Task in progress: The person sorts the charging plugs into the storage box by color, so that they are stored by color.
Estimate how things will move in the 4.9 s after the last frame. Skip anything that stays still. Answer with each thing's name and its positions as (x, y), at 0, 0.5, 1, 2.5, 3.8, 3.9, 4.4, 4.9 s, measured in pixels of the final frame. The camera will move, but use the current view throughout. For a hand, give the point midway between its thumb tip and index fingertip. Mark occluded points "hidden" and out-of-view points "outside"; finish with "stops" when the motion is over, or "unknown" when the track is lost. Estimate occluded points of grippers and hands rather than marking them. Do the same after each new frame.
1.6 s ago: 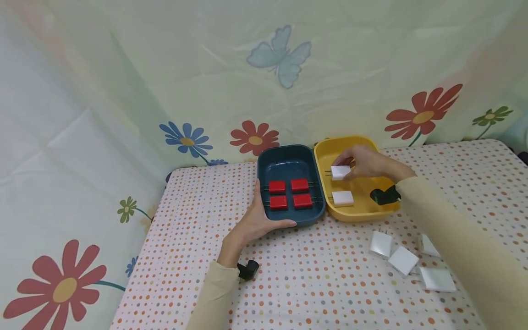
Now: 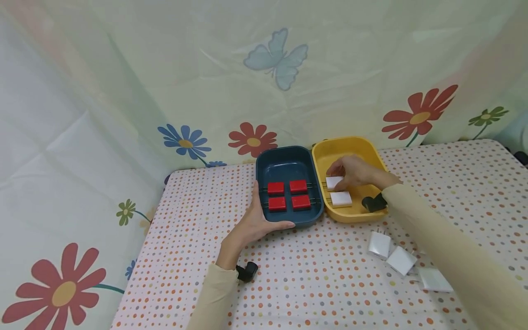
white charging plug: (434, 247) (434, 247) (434, 247) (436, 244) (366, 189) (366, 192) (365, 196) (366, 197)
right hand: (342, 183) (346, 173) (410, 194) (436, 243) (370, 191) (369, 194) (371, 198) (371, 199)

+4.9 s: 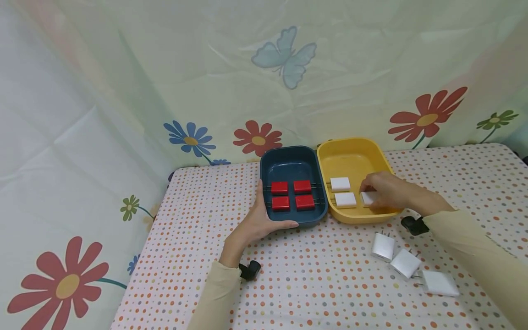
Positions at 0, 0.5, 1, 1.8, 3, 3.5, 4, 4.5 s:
white charging plug: (441, 283) (441, 283) (441, 283) (441, 281) (440, 283) (441, 284) (432, 237) (360, 162)
right hand: (375, 200) (382, 200) (415, 227) (447, 287) (442, 287) (442, 286) (434, 240) (364, 168)

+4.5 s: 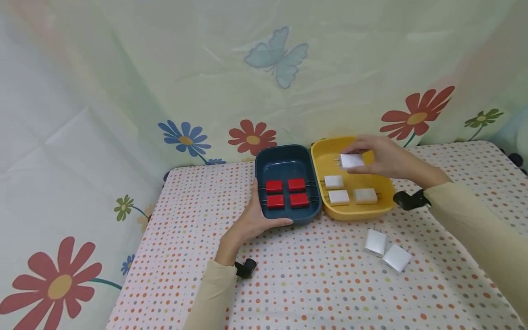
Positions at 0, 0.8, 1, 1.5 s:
white charging plug: (352, 160) (330, 166) stops
right hand: (357, 166) (336, 168) stops

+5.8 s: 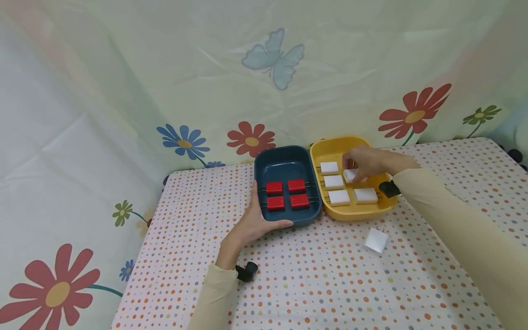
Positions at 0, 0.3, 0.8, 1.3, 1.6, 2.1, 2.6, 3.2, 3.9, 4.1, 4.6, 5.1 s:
white charging plug: (376, 241) (376, 241) (376, 241) (376, 241) (376, 241) (376, 241) (375, 248) (374, 246) (379, 251) (379, 250) (380, 253) (370, 186)
right hand: (359, 179) (361, 183) (361, 183) (363, 183) (365, 186) (383, 232) (388, 259) (385, 254) (390, 259) (388, 258) (390, 260) (373, 195)

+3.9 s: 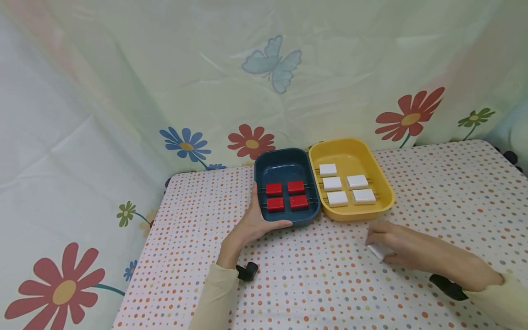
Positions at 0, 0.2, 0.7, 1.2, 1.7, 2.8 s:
white charging plug: (377, 250) (376, 250) (377, 253) (367, 186) (344, 160) (348, 167)
right hand: (387, 258) (386, 257) (387, 259) (369, 194) (350, 162) (356, 168)

